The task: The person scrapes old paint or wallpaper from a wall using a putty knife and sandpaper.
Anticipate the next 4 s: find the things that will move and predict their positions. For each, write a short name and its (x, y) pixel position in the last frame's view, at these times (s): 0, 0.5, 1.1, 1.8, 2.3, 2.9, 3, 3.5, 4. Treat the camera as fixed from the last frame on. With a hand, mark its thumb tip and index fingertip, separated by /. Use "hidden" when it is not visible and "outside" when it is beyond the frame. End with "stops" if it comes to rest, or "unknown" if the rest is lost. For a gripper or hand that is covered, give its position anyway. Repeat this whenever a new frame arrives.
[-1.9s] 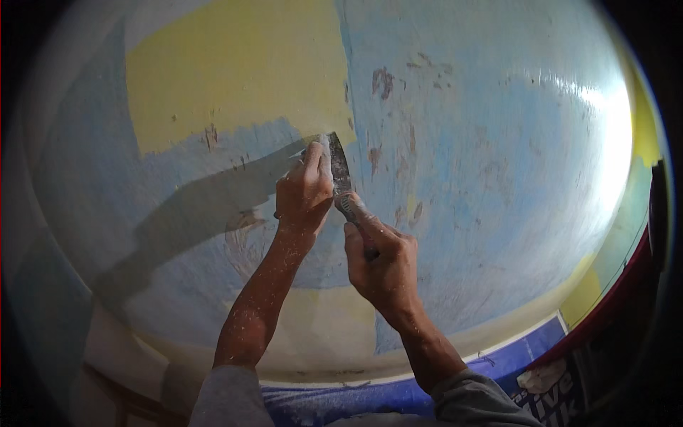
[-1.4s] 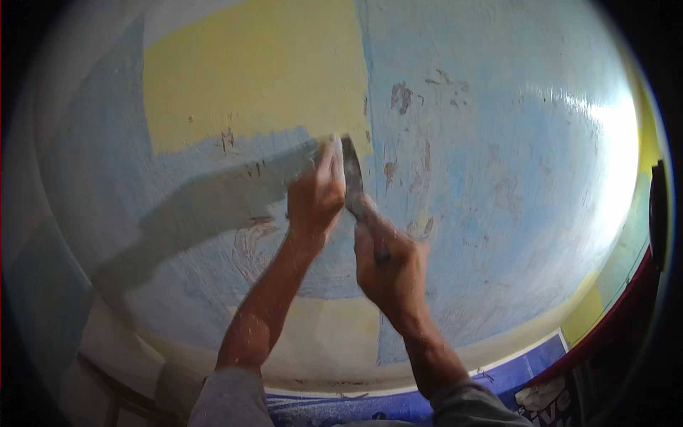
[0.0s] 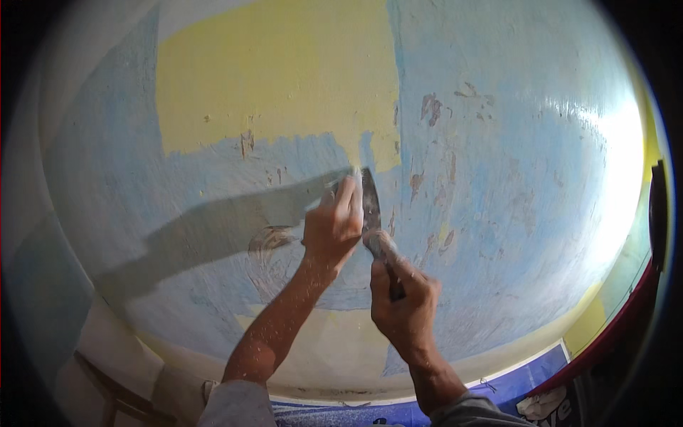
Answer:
wide-blade metal putty knife: (374, 230) (379, 224) (361, 197) (346, 200) (361, 207) (387, 245) (389, 222) (400, 219) (394, 216)
left hand: (351, 207)/(351, 181) (353, 191)/(354, 166) (344, 172)/(348, 144) (331, 162)/(339, 139) (347, 164)/(349, 146) (367, 205)/(370, 180) (367, 199)/(369, 176) (369, 187)/(372, 160) (369, 174)/(373, 152)
right hand: (381, 274)/(383, 238) (385, 260)/(386, 223) (364, 252)/(370, 210) (336, 248)/(349, 201) (365, 241)/(369, 201) (390, 277)/(394, 244) (393, 268)/(396, 233) (406, 253)/(407, 220) (404, 249)/(405, 213)

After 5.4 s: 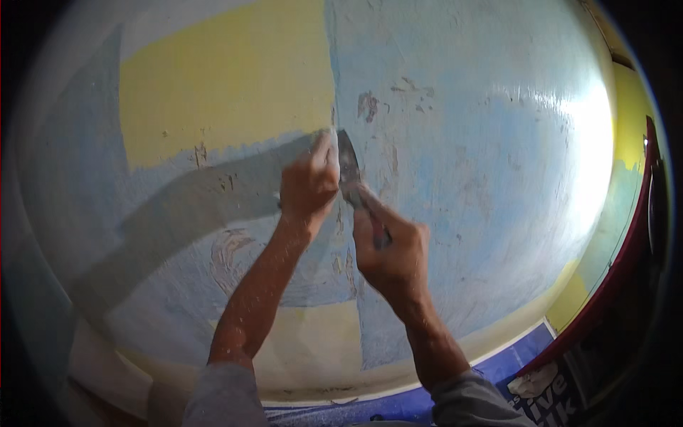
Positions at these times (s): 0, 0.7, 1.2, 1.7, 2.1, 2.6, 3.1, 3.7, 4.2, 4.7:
wide-blade metal putty knife: (351, 184) (342, 206) (326, 207) (327, 208) (356, 186) (406, 386) (388, 280) (306, 251) (317, 328) (379, 363)
small narrow scraper: hidden hidden hidden hidden (281, 241) (319, 322) (343, 365) (302, 419) (279, 401) (368, 383)
left hand: (328, 163)/(329, 145) (319, 161)/(319, 147) (309, 163)/(312, 146) (308, 180)/(313, 157) (293, 241)/(290, 226) outside (348, 364)/(342, 357) (297, 409)/(279, 402) (276, 379)/(283, 383) (365, 350)/(363, 356)
right hand: (364, 226)/(363, 194) (351, 231)/(350, 195) (329, 236)/(329, 201) (334, 250)/(335, 217) (373, 232)/(372, 199) (410, 391)/(411, 382) (402, 302)/(397, 287) (320, 269)/(314, 258) (330, 341)/(333, 340) (391, 371)/(383, 359)

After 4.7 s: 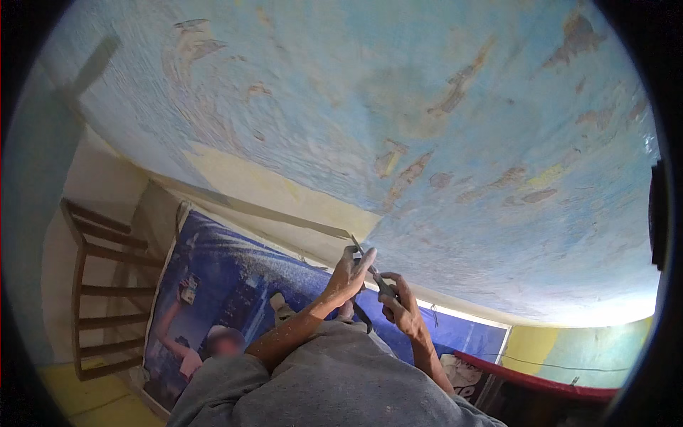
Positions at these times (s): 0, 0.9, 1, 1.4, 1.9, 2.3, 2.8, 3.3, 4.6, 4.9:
wide-blade metal putty knife: (376, 275) (393, 268) (389, 268) (395, 275) (382, 270) (391, 272) (385, 272) (384, 264) (381, 268) (377, 268)
small narrow scraper: (350, 290) (386, 298) (382, 298) (386, 305) (374, 298) (383, 303) (374, 301) (372, 295) (371, 300) (365, 300)
left hand: (371, 252)/(364, 253) (385, 244)/(382, 248) (384, 243)/(383, 249) (388, 246)/(385, 251) (378, 246)/(382, 251) (378, 244)/(381, 254) (375, 242)/(378, 250) (377, 238)/(380, 246) (378, 244)/(376, 252) (373, 242)/(372, 250)
right hand: (383, 295)/(383, 272) (402, 287)/(393, 270) (401, 287)/(392, 270) (403, 285)/(394, 268) (397, 287)/(390, 272) (399, 284)/(390, 270) (396, 285)/(388, 267) (395, 282)/(387, 266) (394, 283)/(385, 267) (389, 286)/(381, 269)

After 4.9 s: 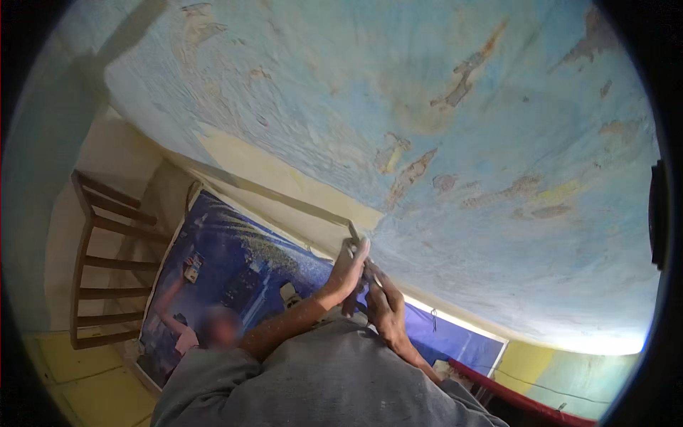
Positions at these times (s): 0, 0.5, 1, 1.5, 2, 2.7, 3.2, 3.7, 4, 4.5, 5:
wide-blade metal putty knife: (367, 267) (357, 258) (368, 268) (363, 264) (390, 265) (391, 265) (393, 271) (380, 263) (380, 265) (360, 250) (369, 253)
small narrow scraper: (351, 299) (344, 289) (350, 298) (345, 293) (369, 304) (367, 304) (370, 306) (359, 299) (361, 301) (344, 283) (349, 285)
left hand: (366, 240)/(365, 247) (357, 233)/(359, 241) (362, 235)/(359, 244) (364, 238)/(364, 247) (397, 243)/(388, 247) (392, 239)/(387, 248) (391, 249)/(387, 253) (374, 237)/(379, 248) (378, 237)/(379, 244) (357, 238)/(362, 228) (367, 231)/(367, 237)
right hand: (376, 287)/(371, 269) (364, 279)/(362, 264) (368, 279)/(364, 262) (369, 284)/(371, 264) (397, 289)/(393, 269) (393, 289)/(389, 270) (396, 288)/(391, 269) (387, 284)/(383, 266) (384, 281)/(381, 262) (366, 272)/(366, 254) (368, 272)/(368, 259)

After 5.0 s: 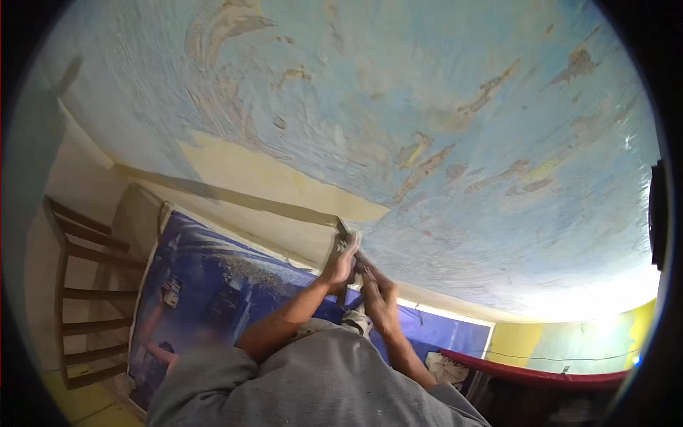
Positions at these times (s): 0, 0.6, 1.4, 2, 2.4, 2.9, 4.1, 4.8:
wide-blade metal putty knife: (357, 256) (378, 272) (353, 256) (348, 254) (365, 259) (388, 270) (354, 258) (349, 254)
small narrow scraper: (343, 290) (361, 306) (340, 294) (338, 293) (353, 297) (367, 305) (335, 284) (333, 280)
left hand: (352, 235)/(352, 241) (370, 251)/(368, 247) (351, 237)/(354, 240) (348, 241)/(349, 237) (351, 237)/(353, 239) (389, 244)/(382, 248) (349, 231)/(353, 234) (354, 220)/(350, 241)
right hand: (360, 275)/(357, 263) (385, 287)/(378, 268) (369, 281)/(363, 264) (367, 276)/(359, 261) (371, 278)/(363, 261) (393, 292)/(387, 271) (353, 268)/(350, 265) (353, 261)/(346, 276)

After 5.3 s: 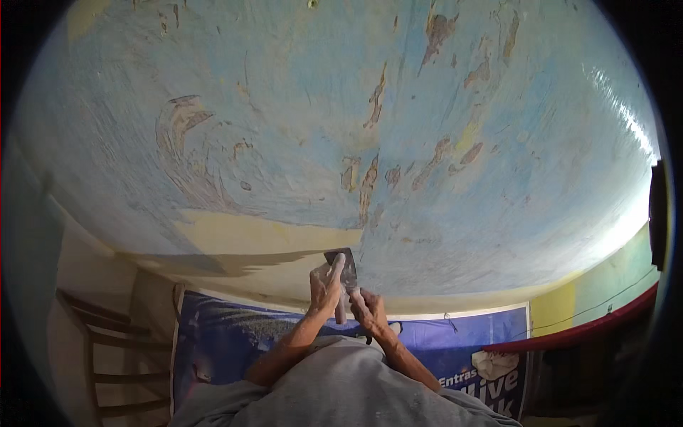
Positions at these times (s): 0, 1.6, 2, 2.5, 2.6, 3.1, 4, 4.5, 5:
wide-blade metal putty knife: (350, 283) (353, 274) (355, 276) (359, 258) (359, 256) (361, 259) (366, 251) (379, 244) (348, 243)
small narrow scraper: (340, 305) (346, 297) (348, 299) (349, 283) (351, 279) (353, 283) (355, 277) (370, 277) (341, 271)
left hand: (339, 247)/(342, 254) (342, 246)/(346, 269) (338, 243)/(343, 263) (339, 225)/(347, 243) (339, 218)/(347, 238) (341, 222)/(350, 245) (334, 224)/(356, 241) (340, 223)/(365, 237) (314, 223)/(341, 238)
right hand: (354, 285)/(352, 299) (357, 285)/(353, 298) (359, 282)/(362, 297) (362, 266)/(369, 281) (364, 261)/(371, 277) (365, 266)/(374, 282) (384, 267)/(379, 254) (393, 252)/(389, 240) (370, 256)/(364, 244)

